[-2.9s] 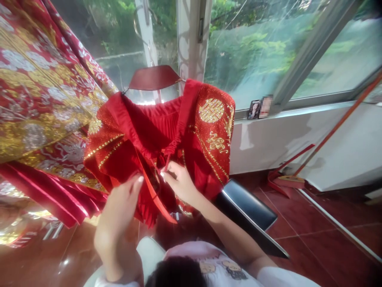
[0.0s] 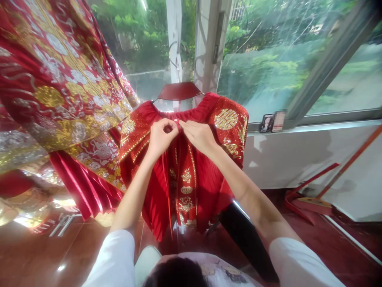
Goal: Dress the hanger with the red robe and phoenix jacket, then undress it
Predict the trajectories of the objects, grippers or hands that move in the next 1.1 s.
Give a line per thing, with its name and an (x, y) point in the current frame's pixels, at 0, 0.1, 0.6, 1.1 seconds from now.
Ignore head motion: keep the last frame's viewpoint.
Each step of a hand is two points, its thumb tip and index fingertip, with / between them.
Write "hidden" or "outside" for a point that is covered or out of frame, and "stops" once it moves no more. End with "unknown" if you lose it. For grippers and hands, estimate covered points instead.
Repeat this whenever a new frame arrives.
left hand: (178, 127)/(177, 130) (177, 129)/(176, 132) (169, 133)/(168, 135) (171, 126)/(166, 132)
right hand: (182, 128)/(174, 122) (182, 127)/(174, 123) (193, 131)/(193, 134) (192, 127)/(196, 130)

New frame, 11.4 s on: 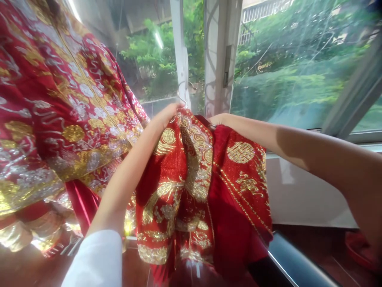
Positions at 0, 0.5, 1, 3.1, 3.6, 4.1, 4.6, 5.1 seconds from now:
red jacket with gold phoenix embroidery: hidden (173, 191) (174, 186) (171, 181) (171, 185) (177, 182) (178, 181) (163, 181)

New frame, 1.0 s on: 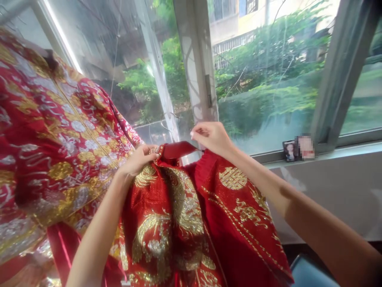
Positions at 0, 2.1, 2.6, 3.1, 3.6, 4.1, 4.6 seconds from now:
red jacket with gold phoenix embroidery: (167, 223) (166, 214) (167, 218) (174, 213) (175, 211) (156, 215) (154, 210)
left hand: (162, 157)/(165, 151) (196, 144)/(198, 138) unknown
right hand: (193, 137)/(191, 141) (193, 151)/(193, 147) (197, 144)/(203, 149) (217, 138)/(211, 136) (238, 138)/(234, 142) (234, 160)/(244, 154) (234, 150)/(253, 156)

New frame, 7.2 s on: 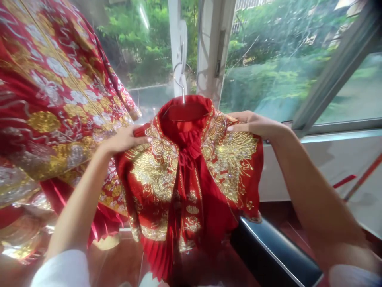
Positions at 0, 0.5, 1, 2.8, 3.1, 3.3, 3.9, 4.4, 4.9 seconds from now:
red jacket with gold phoenix embroidery: (190, 175) (191, 173) (193, 178) (193, 154) (197, 154) (199, 155) (194, 155) stops
left hand: (151, 137)/(147, 136) (170, 190)/(164, 178) (190, 239)/(190, 227) (164, 220)/(166, 222) (175, 231)/(172, 225) (185, 240)/(184, 236) (201, 244)/(194, 233) (201, 243)/(191, 229) (200, 243)/(189, 228)
right hand: (223, 128)/(216, 126) (220, 185)/(234, 173) (205, 208)/(205, 201) (218, 233)/(224, 227) (222, 240)/(229, 232) (221, 248)/(231, 239) (209, 247)/(213, 238) (209, 248)/(208, 237) (209, 246)/(210, 235)

